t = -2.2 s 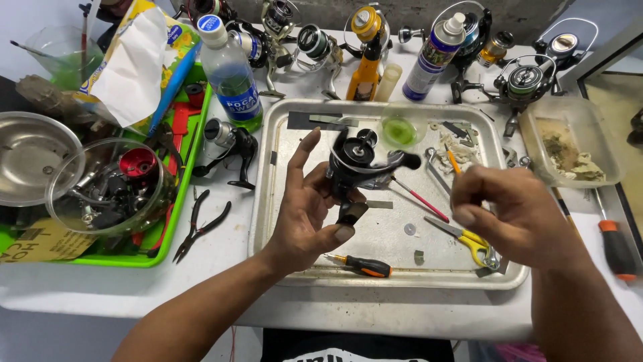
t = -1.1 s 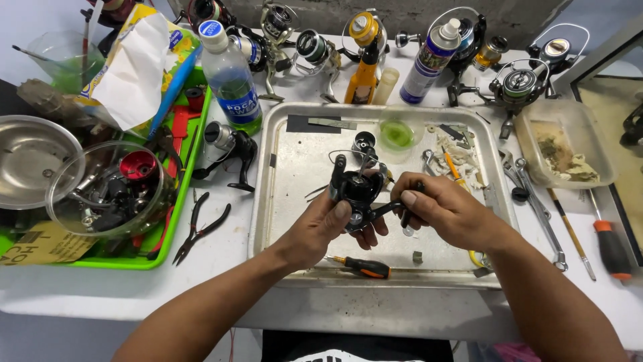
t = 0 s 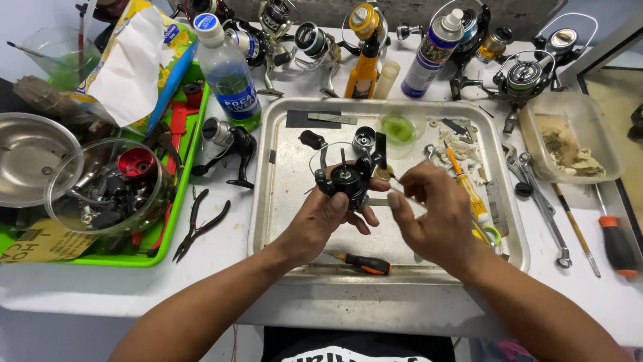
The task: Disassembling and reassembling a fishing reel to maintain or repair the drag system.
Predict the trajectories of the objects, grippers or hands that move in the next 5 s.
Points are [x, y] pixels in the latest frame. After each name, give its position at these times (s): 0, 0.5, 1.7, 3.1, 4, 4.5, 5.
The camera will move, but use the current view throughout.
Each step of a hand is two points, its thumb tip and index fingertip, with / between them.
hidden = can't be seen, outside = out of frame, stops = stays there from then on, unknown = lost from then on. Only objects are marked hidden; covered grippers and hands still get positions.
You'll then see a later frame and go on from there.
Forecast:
black spinning reel body: [347, 183] [354, 193] [368, 215] stops
reel crank handle with black knob: [320, 147] [318, 163] [322, 178] [320, 166] stops
left hand: [345, 193]/[370, 168] [359, 216]/[369, 185] [384, 250]/[377, 185] [373, 238]/[371, 183] [375, 242]/[373, 185] [377, 249]/[375, 190] [378, 248]/[376, 188]
right hand: [392, 194]/[404, 183] [367, 213]/[382, 206] [369, 234]/[392, 216] [373, 226]/[384, 223] [370, 230]/[386, 234] [365, 234]/[387, 225] [370, 235]/[389, 220]

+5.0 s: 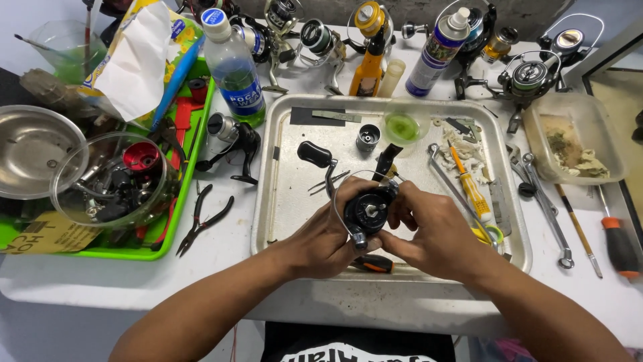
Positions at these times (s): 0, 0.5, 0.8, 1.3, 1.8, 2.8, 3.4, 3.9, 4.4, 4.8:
black spinning reel body: [368, 210] [370, 214] [364, 210] [367, 210] [367, 210] [369, 225] [368, 216] [364, 209] stops
right hand: [374, 233]/[393, 218] [372, 233]/[390, 232] [366, 242]/[383, 238] [370, 234]/[382, 226] [374, 238]/[385, 230] [378, 232]/[390, 239] [375, 223]/[394, 223] [373, 219]/[384, 213] [372, 226]/[385, 228] [369, 226]/[394, 205]

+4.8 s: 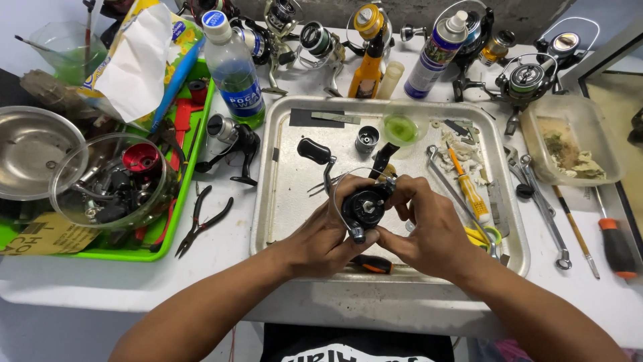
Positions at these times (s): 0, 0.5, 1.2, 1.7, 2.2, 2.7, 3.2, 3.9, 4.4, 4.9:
black spinning reel body: [365, 206] [365, 203] [360, 196] [365, 200] [362, 200] [359, 196] [358, 193] [361, 195] [359, 194] [363, 197]
left hand: [378, 233]/[378, 181] [377, 228]/[378, 179] [368, 219]/[370, 172] [373, 224]/[375, 175] [371, 224]/[373, 175] [370, 215]/[374, 166] [369, 216]/[369, 167] [371, 221]/[372, 169] [372, 217]/[371, 162] [375, 222]/[373, 171]
right hand: [369, 225]/[394, 204] [372, 220]/[382, 220] [368, 220]/[381, 207] [374, 218]/[379, 218] [375, 218]/[379, 210] [366, 215]/[377, 197] [371, 211]/[373, 198] [370, 212]/[376, 202] [365, 213]/[378, 193] [369, 212]/[381, 200]

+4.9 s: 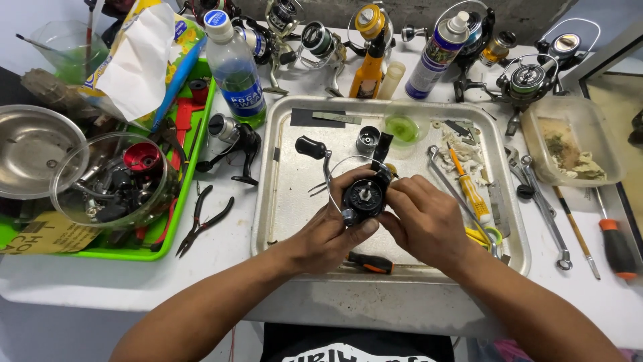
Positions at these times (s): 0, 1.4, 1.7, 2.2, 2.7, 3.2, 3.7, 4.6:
left hand: [377, 222]/[374, 171] [377, 221]/[373, 171] [369, 215]/[367, 169] [370, 217]/[370, 173] [366, 208]/[369, 167] stops
right hand: [371, 212]/[383, 200] [369, 217]/[379, 194] [363, 213]/[377, 192] [371, 215]/[381, 208] [367, 214]/[372, 190] [377, 209]/[385, 211] [367, 208]/[378, 197] [380, 204]/[372, 199]

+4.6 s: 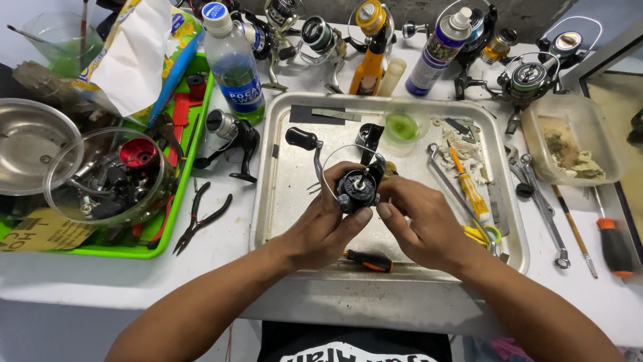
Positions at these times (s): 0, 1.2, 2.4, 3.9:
black spinning reel body: [358, 187] [337, 168] [347, 210] [337, 173]
reel crank handle with black knob: [315, 150] [293, 135] hidden [347, 240]
small silver handle screw cap: [378, 199] [378, 198] hidden [343, 215]
left hand: [370, 209]/[366, 161] [342, 190]/[337, 149] [335, 192]/[383, 212] [313, 154]/[364, 163]
right hand: [381, 203]/[372, 197] [378, 202]/[380, 191] [388, 202]/[397, 204] [365, 219]/[368, 208]

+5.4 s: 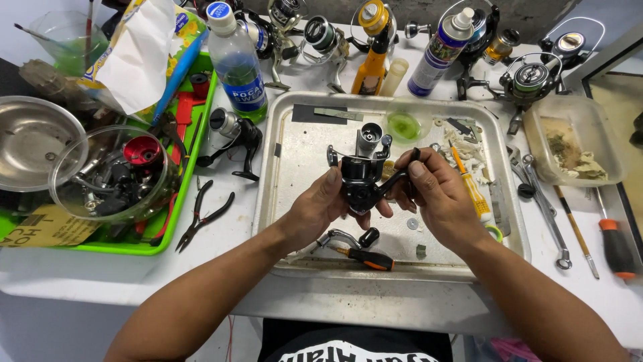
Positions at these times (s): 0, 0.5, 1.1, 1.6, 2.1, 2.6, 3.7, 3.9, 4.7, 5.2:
black spinning reel body: [361, 181] [359, 177] [323, 156] [311, 150] [305, 147] [313, 156] [316, 158] [317, 159] [325, 163] [317, 156]
orange and black screwdriver: [368, 258] [368, 258] [368, 258] [364, 257] [411, 179] [400, 193] [400, 198] [398, 200] [406, 197] [408, 194]
left hand: [337, 167]/[386, 178] [353, 170]/[384, 175] [324, 164]/[358, 150] [311, 156]/[342, 147] [306, 154]/[335, 139] [312, 163]/[342, 147] [328, 170]/[345, 151] [328, 169]/[346, 151] [341, 175]/[351, 156] [333, 165]/[344, 148]
right hand: [415, 166]/[399, 164] [404, 166]/[386, 155] [393, 192]/[396, 217] [373, 267]/[381, 255] [417, 187]/[403, 173] [399, 202]/[386, 188] [393, 198]/[388, 184] [389, 204]/[384, 188] [395, 200]/[384, 187] [405, 201]/[406, 175]

